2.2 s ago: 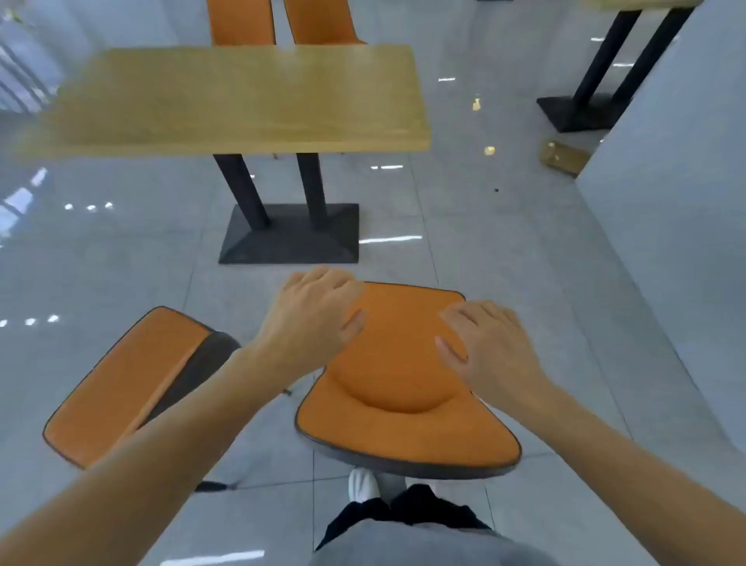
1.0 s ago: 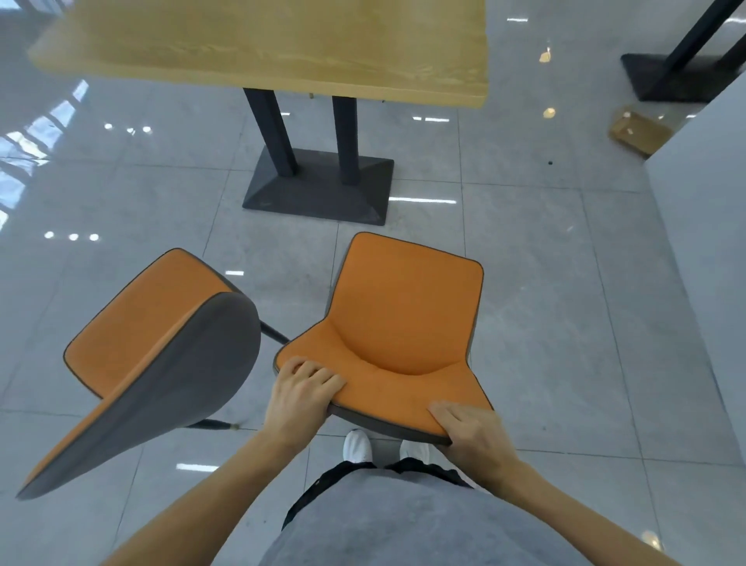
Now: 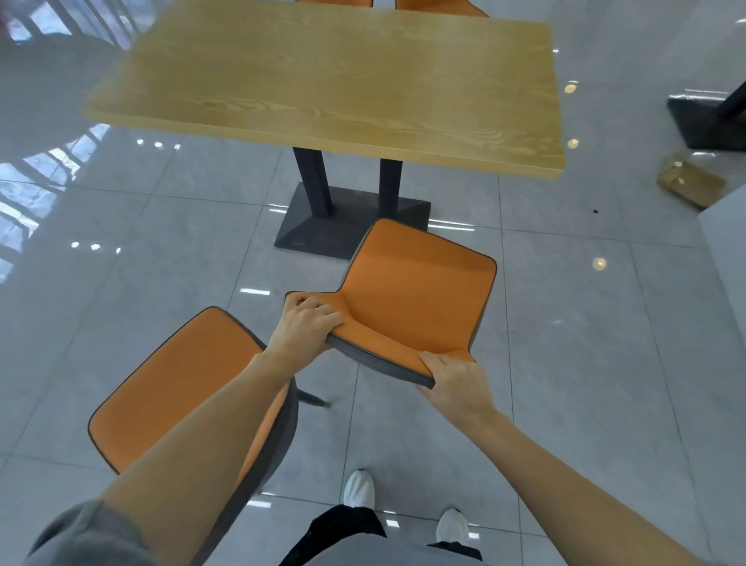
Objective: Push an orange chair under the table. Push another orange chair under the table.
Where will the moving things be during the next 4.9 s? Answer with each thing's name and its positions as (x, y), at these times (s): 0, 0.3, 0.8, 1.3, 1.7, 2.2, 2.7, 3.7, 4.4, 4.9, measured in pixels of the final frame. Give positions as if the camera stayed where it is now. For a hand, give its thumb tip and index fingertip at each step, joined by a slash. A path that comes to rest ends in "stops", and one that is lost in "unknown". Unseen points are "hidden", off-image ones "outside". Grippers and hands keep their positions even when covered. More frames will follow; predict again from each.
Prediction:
orange chair with grey back: (403, 308) (393, 293) (393, 282) (391, 287) (402, 284) stops
orange chair with grey back: (198, 426) (198, 426) (198, 426) (198, 426) (198, 426) (202, 442) (206, 425) (214, 301) (227, 264) (227, 253)
left hand: (327, 351)/(333, 338) (313, 318)/(317, 306) (312, 296)/(317, 284) (305, 298)/(310, 290) (233, 439)/(235, 428) outside/(139, 549) outside (127, 371)/(122, 354) (145, 310)/(142, 294) (148, 294)/(140, 277)
right hand: (420, 383)/(427, 372) (396, 355)/(403, 345) (389, 346)/(394, 327) (369, 348)/(371, 333) (256, 499)/(254, 454) (217, 559)/(183, 504) (237, 481)/(220, 483) (228, 303)/(211, 308) (237, 249)/(227, 249) (228, 245)/(228, 231)

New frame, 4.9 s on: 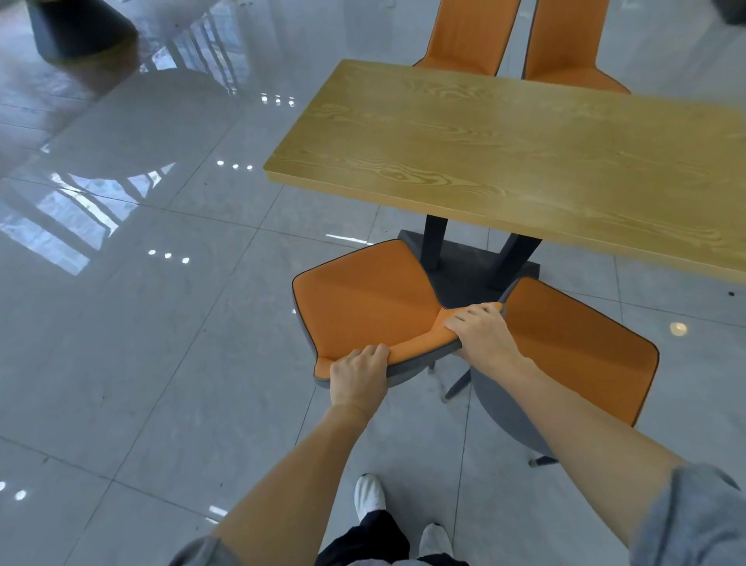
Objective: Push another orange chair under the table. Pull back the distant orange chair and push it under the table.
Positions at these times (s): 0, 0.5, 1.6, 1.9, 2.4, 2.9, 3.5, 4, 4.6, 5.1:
orange chair with grey back: (379, 321) (381, 323) outside stops
left hand: (370, 394)/(375, 380) (373, 369)/(360, 367) (153, 187)/(157, 186) (176, 117)/(180, 117) (236, 35)/(240, 36) outside outside outside outside outside
right hand: (449, 345)/(449, 330) (407, 357)/(408, 341) (181, 189)/(191, 187) (199, 127)/(208, 130) (249, 46)/(258, 51) outside outside outside outside outside

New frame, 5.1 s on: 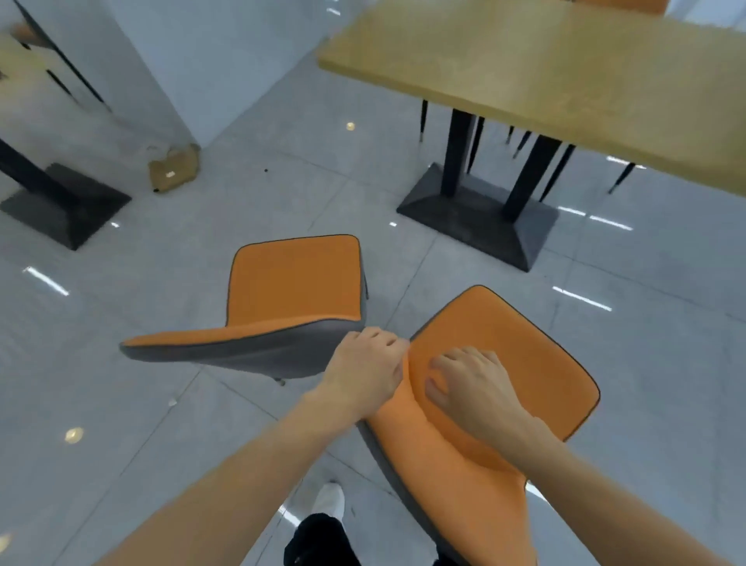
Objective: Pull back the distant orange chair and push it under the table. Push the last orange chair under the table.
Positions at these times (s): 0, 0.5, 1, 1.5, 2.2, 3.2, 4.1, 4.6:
orange chair with grey back: (484, 414) (467, 409) (467, 408) (484, 369) (504, 305) (514, 252) stops
left hand: (399, 354)/(406, 340) (370, 471)/(393, 414) (355, 442)/(369, 420) (392, 388)/(402, 370) (428, 298)/(439, 280) (463, 206)/(472, 197) (286, 288)/(289, 258) (201, 359)/(205, 328)
right hand: (423, 369)/(430, 367) (374, 503)/(409, 467) (430, 520)/(453, 499) (466, 451)/(481, 435) (494, 349)/(508, 332) (505, 254)/(523, 239) (295, 308)/(300, 276) (260, 350)/(261, 329)

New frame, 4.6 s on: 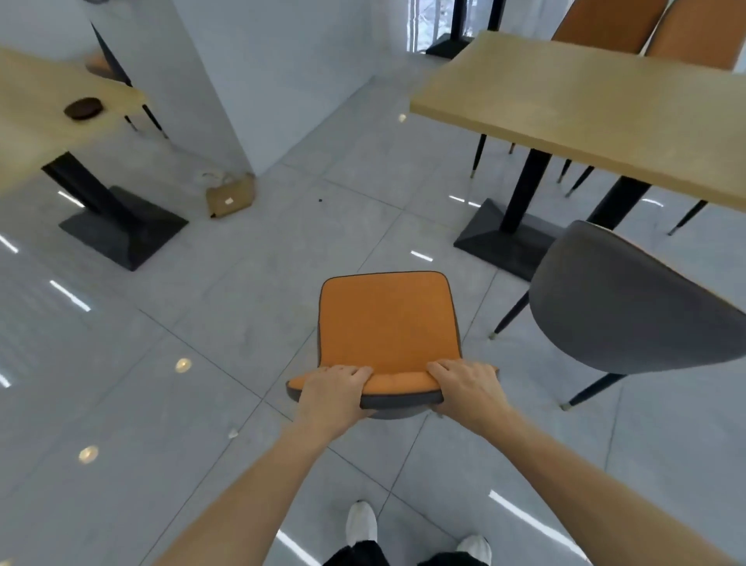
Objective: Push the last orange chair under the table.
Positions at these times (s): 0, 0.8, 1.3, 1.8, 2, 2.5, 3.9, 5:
orange chair with grey back: (390, 348) (430, 294) (450, 254) (454, 236) (453, 236) (456, 235) (484, 231) (487, 218)
left hand: (373, 412)/(370, 378) (416, 310)/(425, 287) (456, 236)/(460, 222) (455, 210)/(462, 193) (455, 209)/(458, 195) (447, 214)/(451, 182) (466, 190)/(464, 179) (507, 185)/(511, 176)
right hand: (434, 405)/(433, 382) (495, 302)/(497, 290) (518, 242)/(524, 227) (517, 200)/(517, 196) (509, 201)/(509, 198) (506, 212)/(510, 178) (529, 205)/(528, 202) (547, 196)/(550, 193)

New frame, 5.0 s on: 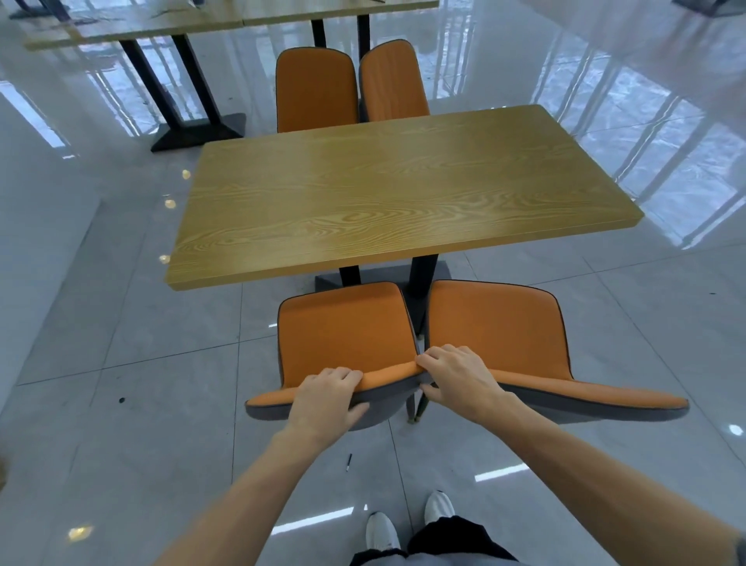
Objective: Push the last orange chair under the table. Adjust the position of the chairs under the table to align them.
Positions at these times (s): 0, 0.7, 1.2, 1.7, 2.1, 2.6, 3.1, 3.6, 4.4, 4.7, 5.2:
orange chair with grey back: (507, 356) (511, 358) (498, 347) (493, 333) (491, 344) (480, 320) stops
left hand: (372, 394)/(365, 371) (530, 412)/(529, 372) (530, 393)/(531, 379) (539, 358)/(536, 346) (547, 384)/(546, 366) (619, 333)/(598, 331) outside outside (670, 69)/(656, 73) (620, 45)/(608, 48) (533, 24)/(524, 29)
right hand: (420, 377)/(419, 365) (602, 439)/(598, 388) (633, 399)/(624, 376) (630, 351)/(624, 332) (635, 382)/(628, 358) (684, 341)/(677, 339) outside outside (682, 71)/(675, 72) (627, 47)/(621, 49) (539, 23)/(534, 26)

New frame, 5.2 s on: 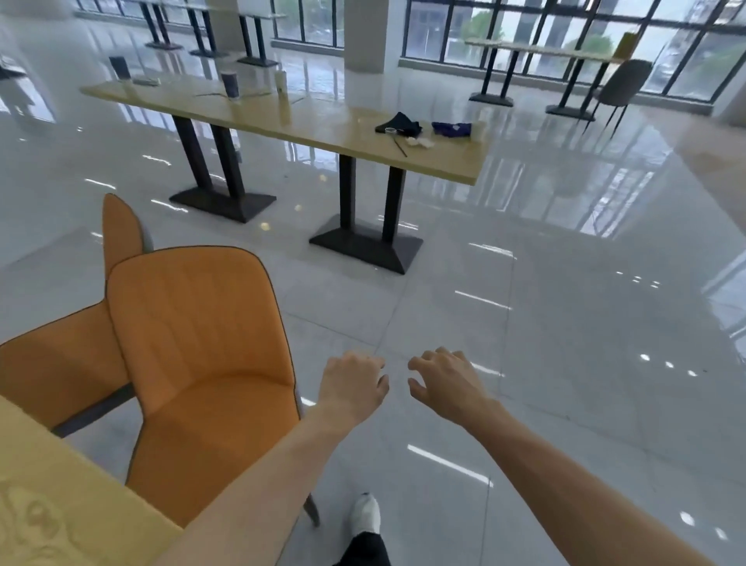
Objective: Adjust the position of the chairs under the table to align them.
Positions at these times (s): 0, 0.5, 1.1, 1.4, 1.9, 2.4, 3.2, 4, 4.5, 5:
orange chair with grey back: (210, 385) (210, 385) (210, 385) (210, 385) (210, 385) (213, 363) (210, 340) (192, 326) (199, 278) (189, 249)
left hand: (388, 370)/(379, 362) (347, 227)/(343, 231) (259, 179)/(254, 185) (201, 187)/(198, 196) (159, 212)/(139, 218) (219, 256)/(213, 269) (267, 269)/(249, 271) (261, 280)/(240, 283) (188, 241)/(194, 250) (137, 213)/(110, 215)
right hand: (408, 374)/(412, 364) (365, 230)/(368, 231) (275, 174)/(271, 175) (218, 184)/(212, 187) (173, 224)/(155, 229) (157, 270)/(159, 280) (206, 254)/(206, 252) (196, 266)/(183, 271) (167, 244)/(155, 253) (134, 205)/(104, 206)

